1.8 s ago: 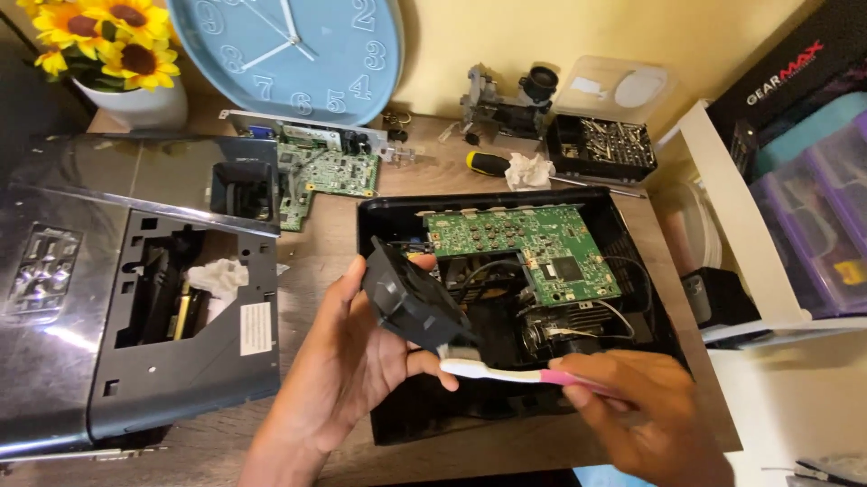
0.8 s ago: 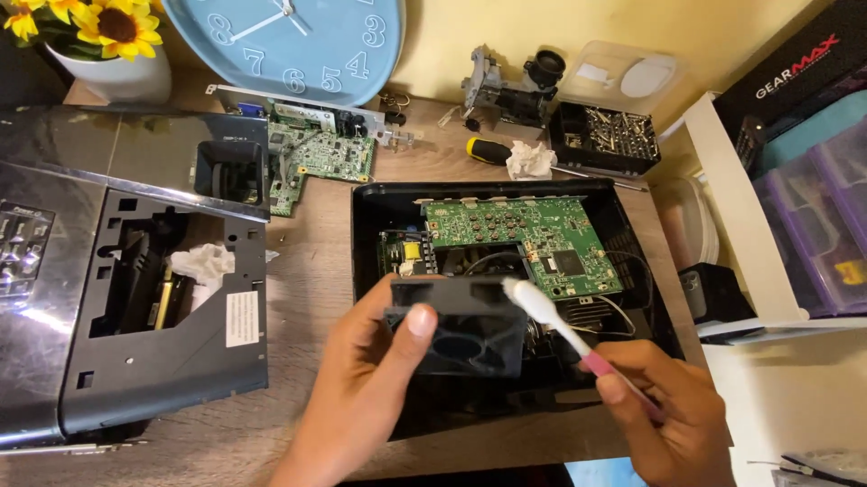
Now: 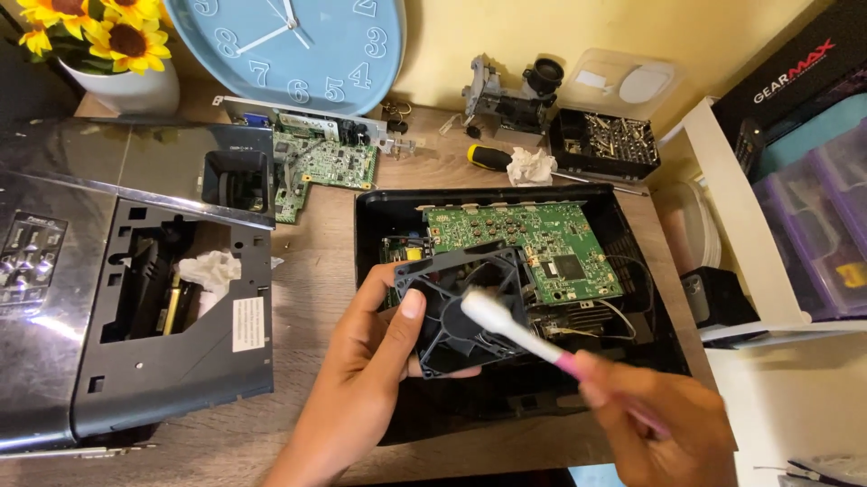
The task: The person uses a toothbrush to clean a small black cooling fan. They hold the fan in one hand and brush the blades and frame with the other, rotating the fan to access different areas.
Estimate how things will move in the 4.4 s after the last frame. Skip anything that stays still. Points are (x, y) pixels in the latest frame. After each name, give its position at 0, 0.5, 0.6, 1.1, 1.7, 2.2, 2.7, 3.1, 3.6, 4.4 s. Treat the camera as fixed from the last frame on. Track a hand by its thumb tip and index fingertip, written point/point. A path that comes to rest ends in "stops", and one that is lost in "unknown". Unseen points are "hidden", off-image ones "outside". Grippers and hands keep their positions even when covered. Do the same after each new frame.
small black cooling fan: (463, 313) (464, 316) (469, 317) (466, 313) (452, 309) (451, 308) (470, 318) (499, 325) (515, 372) (460, 304)
pink and white toothbrush: (566, 361) (587, 369) (605, 373) (584, 390) (636, 401) (630, 395) (594, 353) (586, 375) (591, 377) (649, 373)
left hand: (417, 301)/(444, 283) (420, 304)/(447, 283) (422, 307)/(447, 284) (422, 304)/(442, 291) (405, 295)/(430, 274) (407, 299)/(430, 276) (429, 315)/(441, 290) (468, 355)/(469, 312) (497, 417)/(487, 361) (408, 319)/(412, 276)
right hand: (585, 396)/(565, 367) (616, 390)/(595, 361) (628, 394)/(611, 370) (615, 413)/(593, 382) (675, 432)/(651, 394) (670, 422)/(641, 388) (576, 382)/(574, 377) (531, 374)/(557, 390) (559, 378)/(552, 350) (639, 388)/(614, 403)

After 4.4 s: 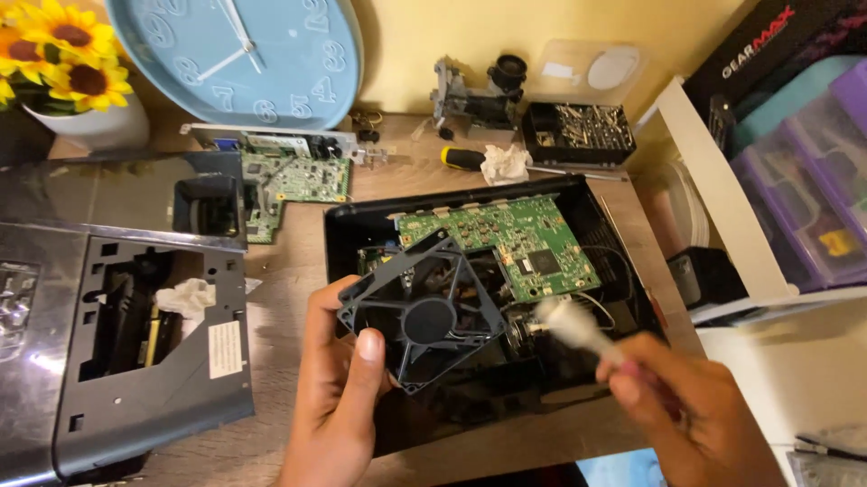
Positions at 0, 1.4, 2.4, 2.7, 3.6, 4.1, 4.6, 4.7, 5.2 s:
small black cooling fan: (424, 313) (443, 316) (442, 314) (440, 312) (431, 306) (428, 305) (435, 308) (441, 313) (444, 327)
pink and white toothbrush: (623, 363) (517, 390) (529, 385) (529, 374) (544, 361) (558, 342) (557, 340) (566, 345) (576, 339)
left hand: (370, 333)/(376, 288) (386, 324)/(410, 290) (385, 324)/(406, 291) (384, 324)/(402, 287) (373, 323)/(387, 281) (397, 330)/(397, 280) (428, 345)/(406, 281) (431, 348)/(406, 281) (436, 358)/(411, 287)
right hand: (613, 379)/(593, 396) (529, 398)/(521, 395) (550, 396)/(528, 383) (548, 387)/(528, 370) (556, 371)/(564, 355) (580, 372)/(567, 347) (577, 370)/(558, 344) (584, 368)/(563, 344) (586, 370)/(574, 349)

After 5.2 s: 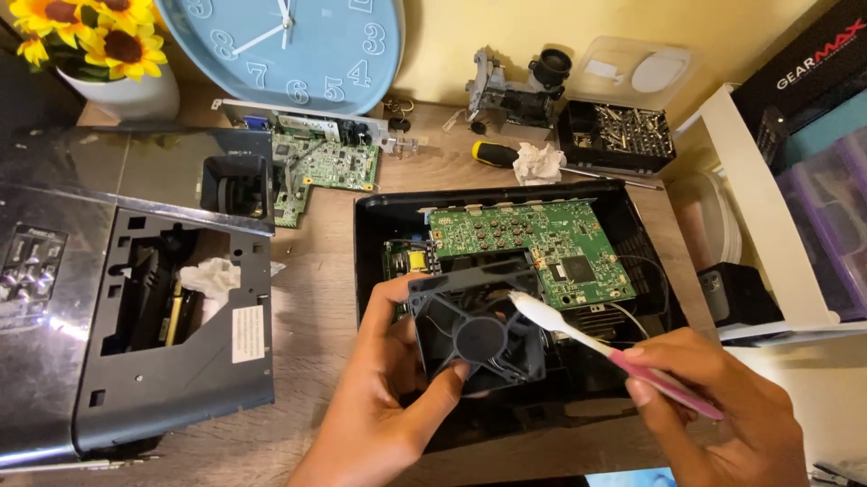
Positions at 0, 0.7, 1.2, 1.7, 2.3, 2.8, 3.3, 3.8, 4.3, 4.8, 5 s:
small black cooling fan: (477, 331) (479, 333) (483, 329) (487, 330) (510, 360) (530, 385) (534, 404) (512, 377) (505, 367) (414, 300) (403, 294)
pink and white toothbrush: (614, 354) (592, 366) (602, 371) (622, 361) (700, 357) (667, 346) (642, 374) (575, 402) (590, 406) (626, 347) (601, 345)
left hand: (467, 363)/(444, 286) (487, 379)/(446, 285) (480, 359)/(471, 309) (481, 363)/(474, 315) (484, 388)/(512, 343) (506, 440)/(512, 302) (552, 478)/(515, 341) (541, 434)/(481, 325) (533, 429)/(478, 310) (438, 358)/(372, 252) (402, 327)/(353, 241)
right hand: (623, 388)/(611, 365) (611, 385)/(594, 364) (618, 389)/(600, 369) (637, 385)/(620, 362) (656, 375)/(639, 364) (596, 384)/(587, 354) (599, 381)/(578, 334) (594, 427)/(566, 389) (614, 420)/(583, 383) (640, 371)/(621, 333) (625, 383)/(617, 339)

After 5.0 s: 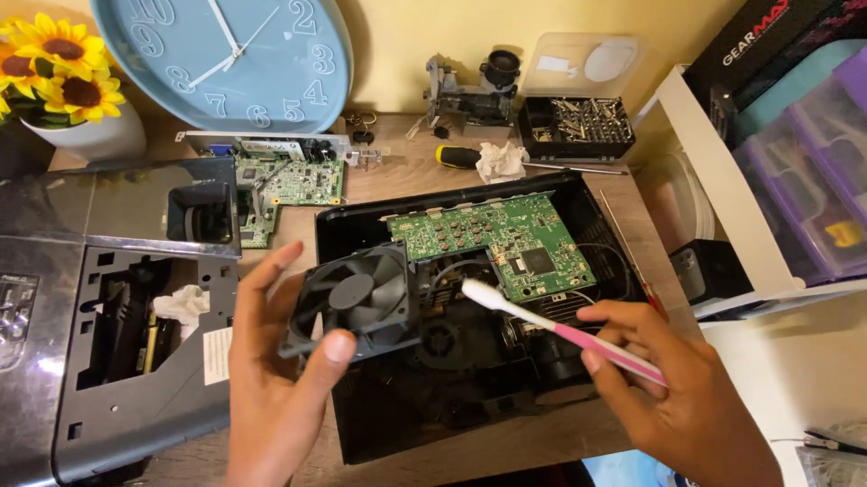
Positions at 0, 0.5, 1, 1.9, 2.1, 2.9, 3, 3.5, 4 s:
small black cooling fan: (352, 300) (326, 295) (315, 297) (323, 313) (321, 321) (336, 330) (334, 335) (352, 353) (386, 311)
pink and white toothbrush: (562, 330) (485, 382) (449, 354) (465, 355) (478, 351) (513, 407) (532, 400) (573, 453) (530, 387)
left hand: (347, 331)/(304, 254) (245, 315)/(323, 264) (236, 309)/(313, 270) (263, 345)/(313, 283) (260, 356)/(313, 279) (281, 361)/(321, 288) (283, 371)/(321, 291) (331, 330)/(338, 297) (394, 358)/(349, 280)
right hand: (587, 365)/(577, 323) (528, 393)/(486, 376) (488, 353)/(454, 355) (510, 359)/(476, 351) (524, 362)/(507, 331) (588, 407)/(564, 391) (604, 397)/(574, 386) (610, 423)/(623, 444) (630, 380)/(590, 368)

